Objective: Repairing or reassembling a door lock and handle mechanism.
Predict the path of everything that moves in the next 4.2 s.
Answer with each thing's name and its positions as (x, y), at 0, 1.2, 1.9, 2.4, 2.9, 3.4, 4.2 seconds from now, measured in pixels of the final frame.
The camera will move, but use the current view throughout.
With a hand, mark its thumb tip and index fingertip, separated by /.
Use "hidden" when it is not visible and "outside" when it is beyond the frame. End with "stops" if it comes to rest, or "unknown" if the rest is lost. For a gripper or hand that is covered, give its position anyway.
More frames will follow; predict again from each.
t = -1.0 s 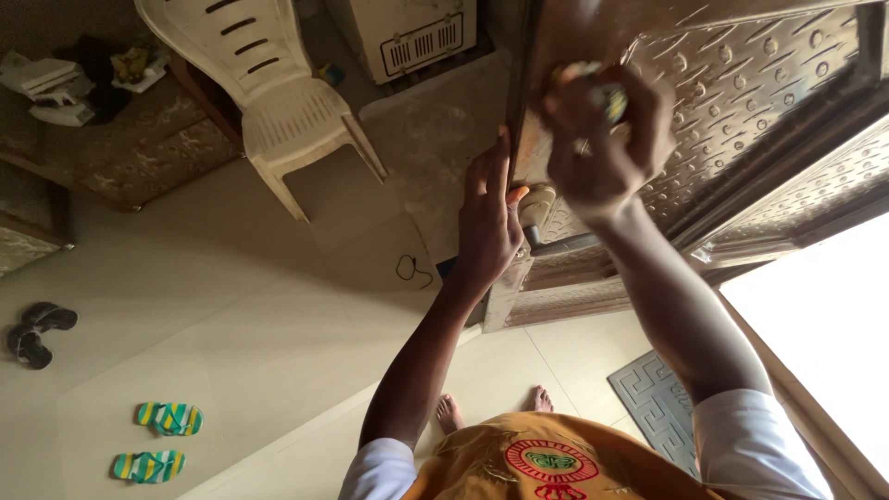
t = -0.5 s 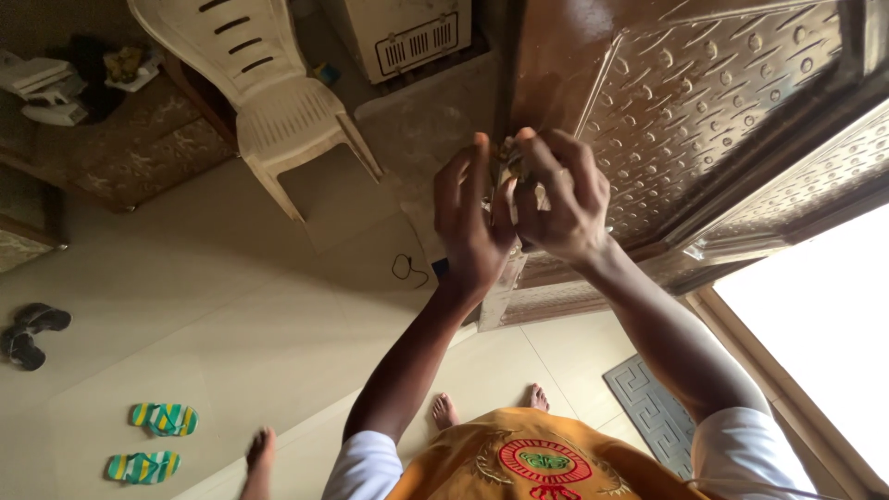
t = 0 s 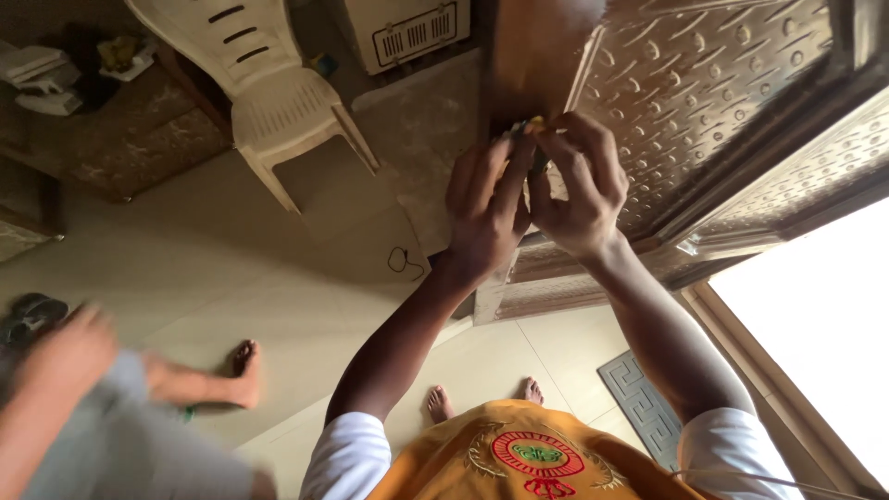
small yellow-green scouring sponge: (532, 139) (524, 196) (520, 220) (511, 204) (514, 195) (516, 216) (515, 217)
left hand: (523, 172)/(528, 135) (522, 223)/(518, 183) (506, 240)/(507, 207) (504, 216)/(505, 188) (493, 217)/(503, 192) (498, 232)/(507, 209) (501, 232)/(503, 209)
right hand: (543, 146)/(546, 125) (538, 204)/(534, 179) (526, 223)/(522, 205) (517, 200)/(511, 183) (527, 212)/(520, 186) (519, 224)/(513, 202) (525, 227)/(510, 206)

